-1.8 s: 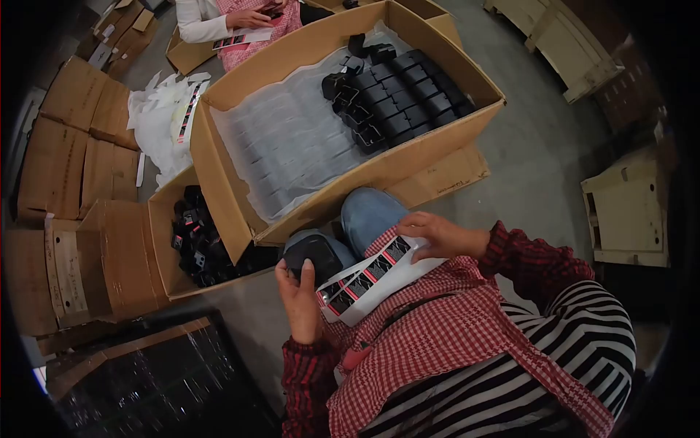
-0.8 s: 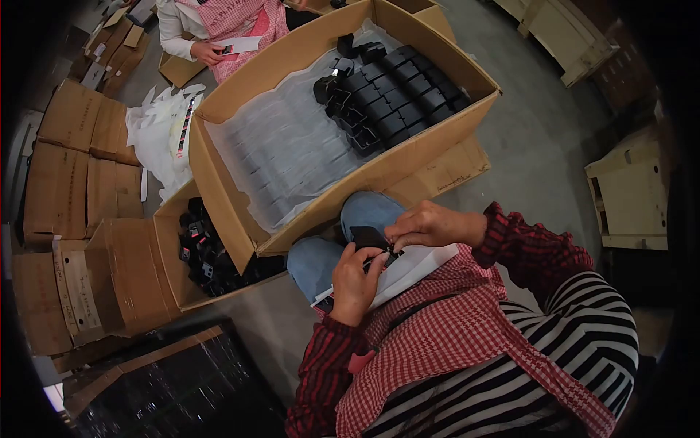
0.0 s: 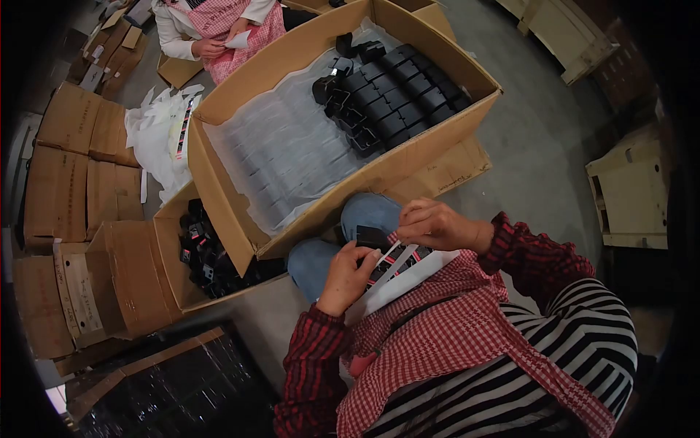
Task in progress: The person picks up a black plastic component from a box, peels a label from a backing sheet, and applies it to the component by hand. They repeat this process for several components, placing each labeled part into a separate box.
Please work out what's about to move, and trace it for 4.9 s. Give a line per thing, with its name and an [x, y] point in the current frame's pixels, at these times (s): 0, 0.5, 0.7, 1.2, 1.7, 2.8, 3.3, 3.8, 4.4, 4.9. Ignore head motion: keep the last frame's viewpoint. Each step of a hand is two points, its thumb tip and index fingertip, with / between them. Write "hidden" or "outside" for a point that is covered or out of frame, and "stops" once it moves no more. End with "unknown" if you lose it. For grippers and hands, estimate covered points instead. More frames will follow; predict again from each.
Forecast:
black plastic component: [372, 239] [379, 240] [375, 245] [379, 242] [353, 244] [336, 262] stops
black and red label: [389, 251] [395, 250] [404, 254] [387, 251] [365, 247] [328, 266] stops
left hand: [378, 252]/[377, 255] [385, 255]/[384, 258] [382, 253]/[381, 260] [390, 258]/[383, 259] [366, 262]/[338, 226] [347, 279]/[293, 247] [346, 279]/[298, 246] stops
right hand: [408, 246]/[401, 237] [412, 247]/[407, 242] [420, 249]/[416, 246] [420, 262]/[415, 260] [386, 237]/[381, 229] [344, 251]/[338, 245] stops

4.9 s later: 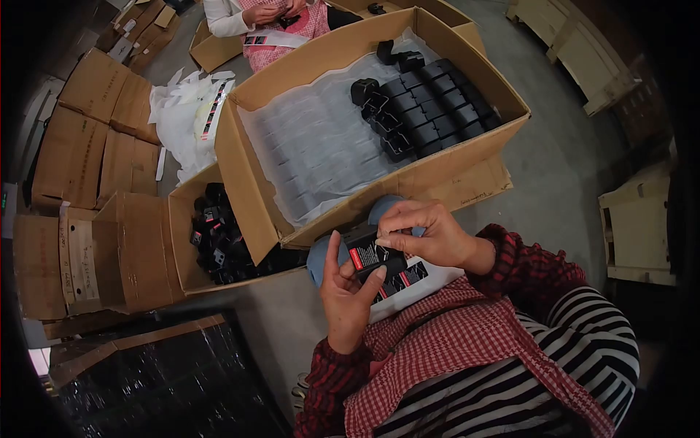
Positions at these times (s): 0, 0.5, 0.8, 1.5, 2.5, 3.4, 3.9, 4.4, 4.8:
black plastic component: [373, 253] [374, 253] [374, 253] [374, 253] [365, 241] [372, 250] stops
right hand: [386, 245]/[380, 237] [386, 243]/[380, 235] [385, 246]/[379, 237] [385, 244]/[379, 237] [394, 262]/[389, 262] [383, 244]/[379, 239] stops

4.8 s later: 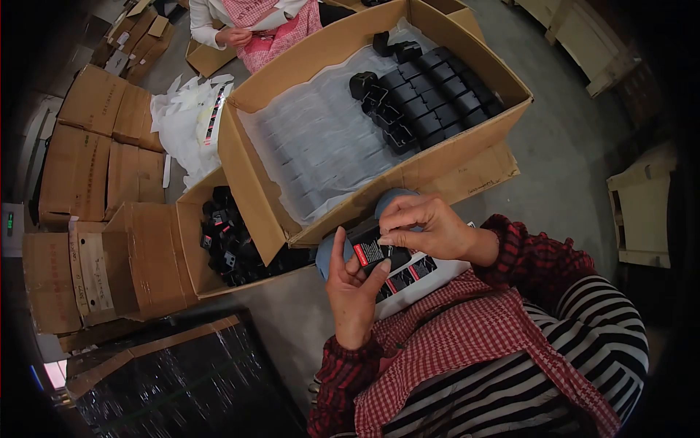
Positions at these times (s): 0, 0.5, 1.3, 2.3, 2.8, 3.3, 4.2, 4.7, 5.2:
black plastic component: [378, 246] [379, 247] [378, 247] [371, 244] [364, 268] [207, 254] hidden hidden hidden
black plastic component: hidden hidden hidden hidden hidden hidden [384, 203] [376, 232] [385, 243]
black and red label: [373, 251] [373, 251] [373, 249] [360, 241] [355, 264] [203, 251] hidden hidden hidden
left hand: [385, 263]/[342, 231] [386, 263]/[343, 231] [386, 265]/[342, 234] [358, 249]/[334, 231] [368, 265]/[350, 242] [205, 269]/[207, 268] [392, 200]/[367, 161] [385, 233]/[364, 218] [396, 254]/[391, 238]
right hand: [386, 242]/[383, 236] [387, 241]/[384, 235] [388, 240]/[383, 234] [379, 215]/[378, 202] [362, 248]/[355, 240] [365, 190]/[358, 186] [388, 188]/[359, 169] [418, 204]/[414, 194] [449, 266]/[442, 254]

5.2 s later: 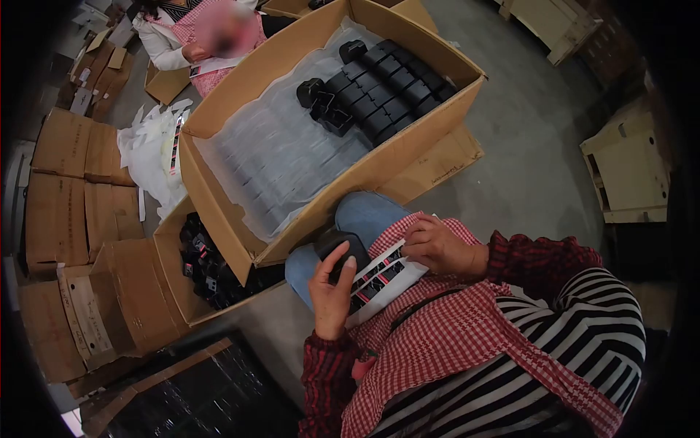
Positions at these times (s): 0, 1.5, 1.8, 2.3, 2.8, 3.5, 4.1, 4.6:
black plastic component: [341, 252] [348, 279] [344, 262] [311, 269] [316, 271] [319, 268] stops
black and red label: [377, 268] hidden hidden [306, 283] [305, 277] [309, 275] stops
left hand: [353, 261]/[347, 246] [363, 282]/[369, 282] [359, 274]/[353, 259] [329, 287]/[270, 262] [330, 286]/[273, 262] [332, 283]/[278, 259] stops
right hand: [414, 264]/[404, 253] [409, 276]/[403, 269] [412, 253]/[405, 249] [326, 273]/[316, 265] [323, 266]/[311, 254] [325, 265]/[311, 252] stops

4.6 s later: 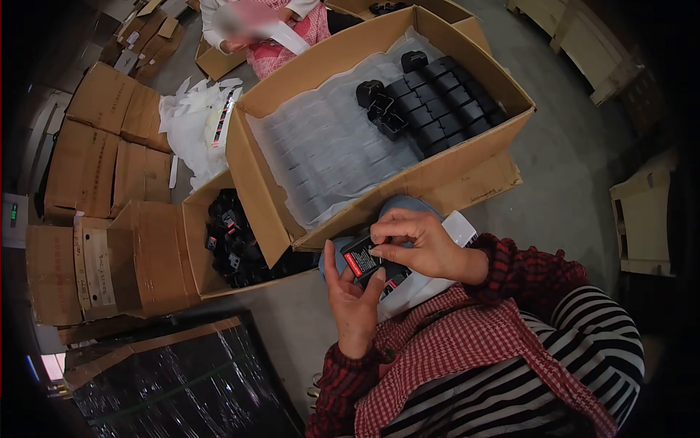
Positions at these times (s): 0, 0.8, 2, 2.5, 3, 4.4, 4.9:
black plastic component: [371, 256] [365, 261] [344, 261] [232, 254] hidden hidden hidden
black plastic component: hidden hidden hidden hidden [391, 126] [343, 262] [380, 260]
white label backing strip: [422, 277] [422, 277] [422, 277] [422, 277] [422, 277] [414, 269] [418, 232]
black and red label: [363, 258] [357, 258] [333, 261] [230, 253] hidden hidden hidden
left hand: [382, 272]/[331, 244] [362, 264]/[333, 243] [328, 261]/[317, 244] [228, 254]/[223, 254] [246, 226]/[235, 219] [344, 271]/[321, 255] [401, 272]/[397, 267]
right hand: [378, 253]/[371, 239] [375, 255]/[364, 239] [361, 219]/[352, 227] [374, 201]/[369, 203] [394, 138]/[394, 129] [410, 278]/[396, 260] [420, 251]/[413, 233]

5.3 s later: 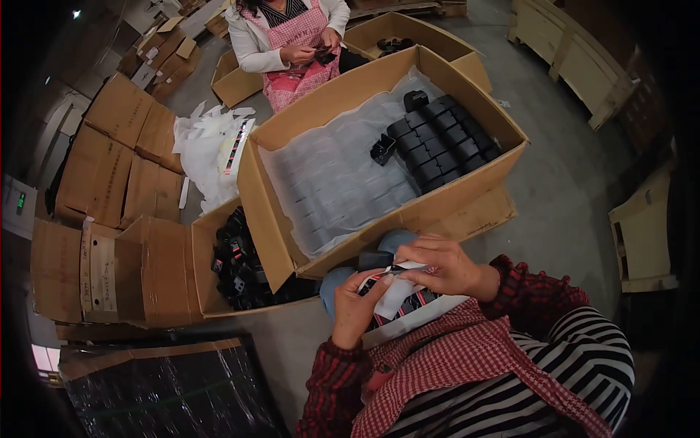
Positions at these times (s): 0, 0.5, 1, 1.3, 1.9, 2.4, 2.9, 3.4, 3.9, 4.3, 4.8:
black plastic component: [374, 263] [376, 252] [383, 266] [373, 265] [370, 267] [375, 280] [346, 277] [361, 276] stops
white label backing strip: [400, 283] [405, 287] [422, 288] [412, 289] [412, 303] [400, 279] [383, 255] [374, 245] stops
black and red label: [374, 279] [378, 278] [387, 281] [383, 284] [374, 283] [400, 288] [391, 279] [354, 277] stops
left hand: [387, 281]/[384, 275] [390, 280]/[389, 269] [399, 286]/[397, 279] [392, 289]/[387, 280] [384, 283]/[385, 283] [378, 288]/[387, 291] [353, 290]/[336, 267] [362, 292]/[353, 274] stops
right hand: [405, 281]/[398, 256] [404, 271]/[398, 248] [406, 274]/[400, 262] [401, 278]/[398, 272] [392, 274]/[385, 260] [414, 278]/[411, 273] [409, 275]/[404, 263] [370, 270]/[363, 258] stops

